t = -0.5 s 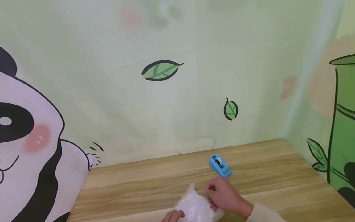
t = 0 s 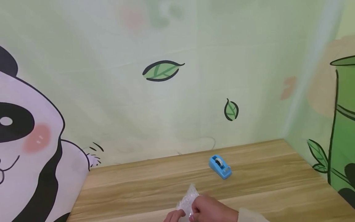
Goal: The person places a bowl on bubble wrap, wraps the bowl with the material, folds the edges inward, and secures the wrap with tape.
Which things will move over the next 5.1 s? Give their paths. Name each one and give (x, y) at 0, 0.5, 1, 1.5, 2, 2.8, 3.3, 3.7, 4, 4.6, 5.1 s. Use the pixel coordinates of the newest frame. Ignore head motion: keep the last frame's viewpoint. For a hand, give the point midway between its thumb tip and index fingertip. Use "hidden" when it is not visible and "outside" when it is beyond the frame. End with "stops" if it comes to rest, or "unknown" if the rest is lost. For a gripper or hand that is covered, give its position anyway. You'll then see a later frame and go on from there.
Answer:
bowl wrapped in bubble wrap: (190, 204) (189, 203) (190, 205) (191, 205) (197, 207) (200, 206) (200, 206) (200, 206) (202, 206) stops
strip of clear tape: hidden hidden hidden hidden hidden hidden (223, 164) (228, 168) (230, 172) (234, 178) (202, 179)
right hand: (191, 210) (192, 210) (197, 211) (197, 208) (202, 185) (220, 161) (221, 161) (227, 166) (228, 172) (232, 173) (199, 174)

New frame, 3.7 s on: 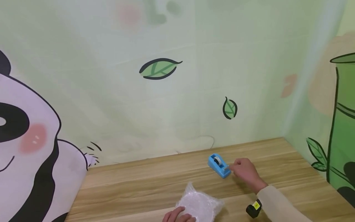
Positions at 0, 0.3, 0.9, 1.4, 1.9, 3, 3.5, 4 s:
strip of clear tape: (226, 166) (229, 171) (233, 177) (201, 179) (188, 195) hidden hidden hidden
left hand: (191, 216) (191, 212) (188, 208) stops
right hand: (226, 165) (227, 171) (231, 172) (197, 173) (188, 186) (189, 188) (183, 190) (185, 190)

